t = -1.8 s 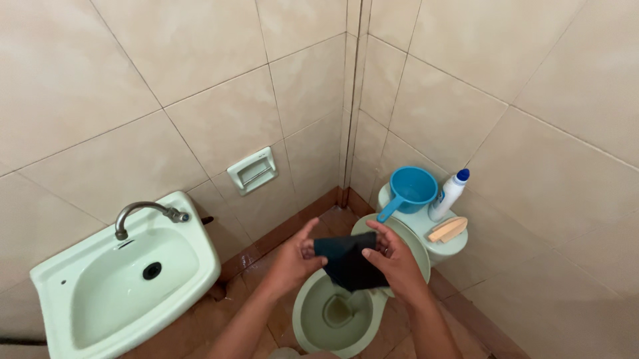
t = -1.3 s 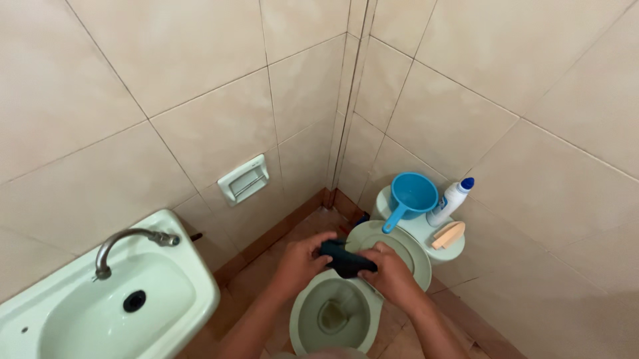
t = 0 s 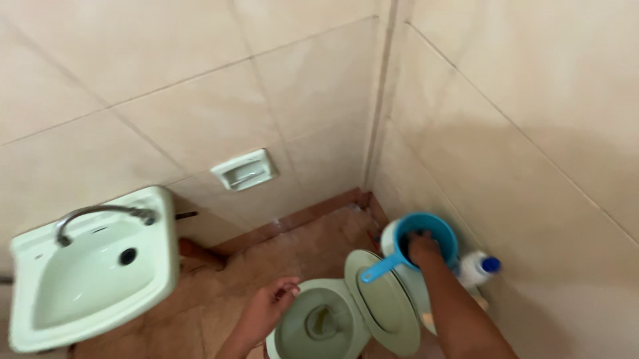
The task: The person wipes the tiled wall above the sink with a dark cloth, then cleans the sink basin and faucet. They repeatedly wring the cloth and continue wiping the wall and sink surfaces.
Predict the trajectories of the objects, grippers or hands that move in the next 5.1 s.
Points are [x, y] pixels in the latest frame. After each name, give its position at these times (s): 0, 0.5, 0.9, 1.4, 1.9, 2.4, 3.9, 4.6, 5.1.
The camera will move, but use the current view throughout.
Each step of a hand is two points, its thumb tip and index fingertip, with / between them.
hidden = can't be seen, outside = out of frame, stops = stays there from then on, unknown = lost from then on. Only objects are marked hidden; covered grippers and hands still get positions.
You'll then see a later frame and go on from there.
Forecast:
dark teal cloth: [410, 244] [413, 248] [338, 218] [200, 264] [139, 269] [145, 252] [181, 251] [122, 229] [70, 224]
left hand: [295, 292]/[299, 281] [291, 293]/[292, 282] [282, 242]/[305, 241] [175, 239]/[188, 242] [92, 275]/[86, 269] [113, 255]/[118, 257] [122, 211]/[159, 230] [69, 195]/[111, 203] [43, 227]/[81, 202]
right hand: [411, 238]/[409, 232] [415, 233]/[413, 228] [342, 223]/[346, 208] [209, 239]/[207, 234] [177, 246]/[164, 253] [173, 238]/[152, 252] [197, 221]/[189, 226] [136, 217]/[147, 209] [66, 192]/[79, 181]

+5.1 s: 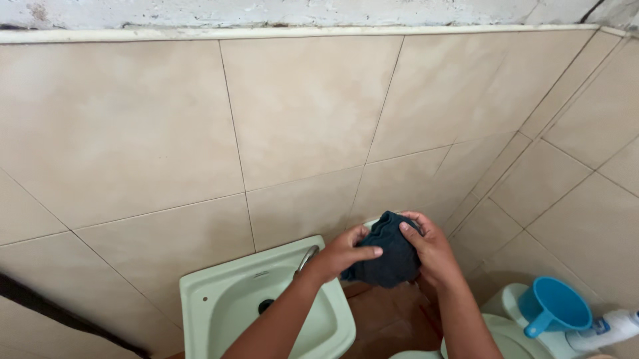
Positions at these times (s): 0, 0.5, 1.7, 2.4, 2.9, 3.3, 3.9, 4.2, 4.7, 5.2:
dark teal cloth: [387, 251] [381, 246] [357, 102] [412, 104] [462, 111] [348, 152] [489, 160] [522, 72] [558, 113] [590, 73]
left hand: [380, 251]/[376, 237] [366, 220]/[371, 210] [327, 117]/[328, 81] [321, 112]/[317, 75] [332, 109]/[330, 77] [342, 115]/[334, 80] [405, 115]/[415, 79] [489, 78]/[519, 31] [560, 46]/outside [558, 52]/outside
right hand: [403, 225]/[399, 218] [415, 225]/[398, 224] [336, 119]/[356, 78] [387, 107]/[401, 85] [448, 109]/[471, 99] [336, 161]/[349, 142] [507, 138]/[514, 145] [497, 82]/[534, 57] [573, 94]/[588, 94] [590, 64]/[614, 48]

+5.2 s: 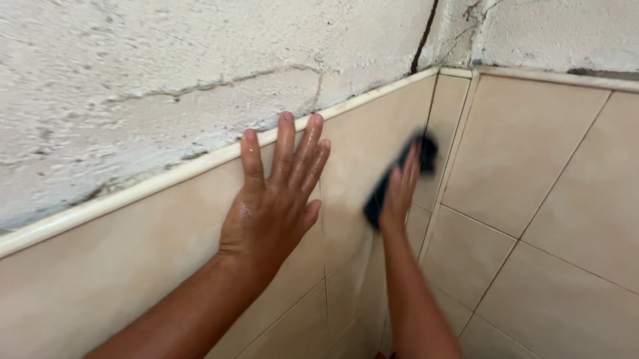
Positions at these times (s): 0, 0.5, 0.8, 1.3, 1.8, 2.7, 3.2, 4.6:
dark teal cloth: [401, 177] [388, 222] [407, 143] [362, 331] [359, 222] [318, 182] [308, 349] outside
left hand: [317, 201]/[325, 138] [315, 211]/[324, 148] [317, 210]/[327, 147] [320, 208]/[331, 148] [292, 236]/[306, 182] [240, 258]/[262, 212] [159, 313]/[190, 280] outside
right hand: [396, 170]/[413, 148] [393, 198]/[408, 196] [394, 145]/[414, 119] [381, 311]/[384, 311] [347, 228]/[362, 207] [273, 209]/[294, 180] [322, 323]/[329, 331] outside

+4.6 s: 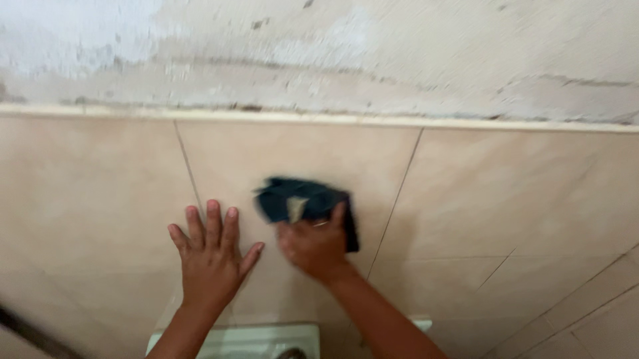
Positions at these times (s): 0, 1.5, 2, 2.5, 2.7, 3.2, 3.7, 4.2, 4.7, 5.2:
dark teal cloth: [306, 206] [355, 277] [289, 289] [332, 305] [313, 314] [351, 344] [426, 314] [427, 314] [373, 317] [376, 324]
left hand: [261, 244]/[232, 206] [201, 266]/[183, 227] [204, 326]/[202, 284] [255, 349]/[256, 312] [278, 348]/[276, 309] outside/[355, 352] outside/[342, 345] outside/[336, 357] outside/[337, 353] outside/[340, 353]
right hand: [282, 236]/[285, 225] [369, 262]/[391, 274] [323, 259]/[320, 255] [341, 298]/[364, 292] [326, 306]/[328, 299] [364, 337]/[352, 326] [412, 313]/[430, 312] [414, 317]/[430, 309] [370, 327]/[379, 313] [372, 330]/[383, 322]

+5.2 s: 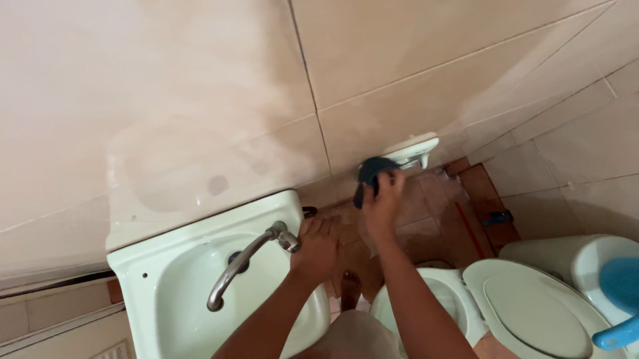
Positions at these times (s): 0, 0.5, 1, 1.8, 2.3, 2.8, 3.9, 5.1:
dark teal cloth: [374, 176] [422, 173] [397, 179] [354, 202] [348, 177] [331, 182] [345, 185] [293, 199]
left hand: [340, 244]/[337, 218] [342, 241]/[340, 222] [340, 244]/[338, 220] [337, 244]/[336, 220] [336, 242]/[334, 221] [334, 243]/[334, 229] [340, 246]/[336, 230] [241, 318]/[234, 292]
right hand: [371, 183]/[383, 171] [436, 164]/[437, 152] [408, 170]/[410, 174] [357, 199]/[358, 197] [373, 173]/[366, 170] [345, 168]/[340, 167] [349, 176]/[361, 172] [306, 220]/[297, 202]

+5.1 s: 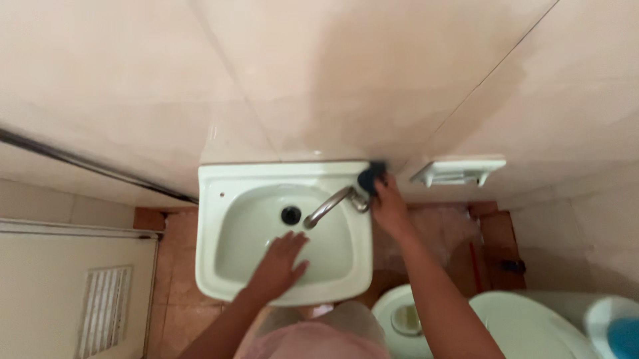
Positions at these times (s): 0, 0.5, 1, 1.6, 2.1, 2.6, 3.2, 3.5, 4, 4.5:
dark teal cloth: [372, 177] [374, 256] [348, 226] [235, 270] [338, 263] [214, 260] [223, 177] [223, 206] [267, 179] [229, 221]
left hand: [306, 263]/[305, 239] [261, 281]/[261, 262] [250, 294]/[252, 274] [196, 297]/[195, 275] [193, 293]/[192, 273] [206, 271]/[198, 253] [229, 184]/[202, 163] [240, 217]/[222, 188] [280, 187]/[294, 163] [231, 234]/[206, 211]
right hand: [378, 199]/[375, 181] [366, 275]/[374, 266] [344, 251]/[349, 238] [238, 293]/[243, 282] [326, 280]/[343, 276] [227, 267]/[226, 259] [292, 266]/[298, 260] stops

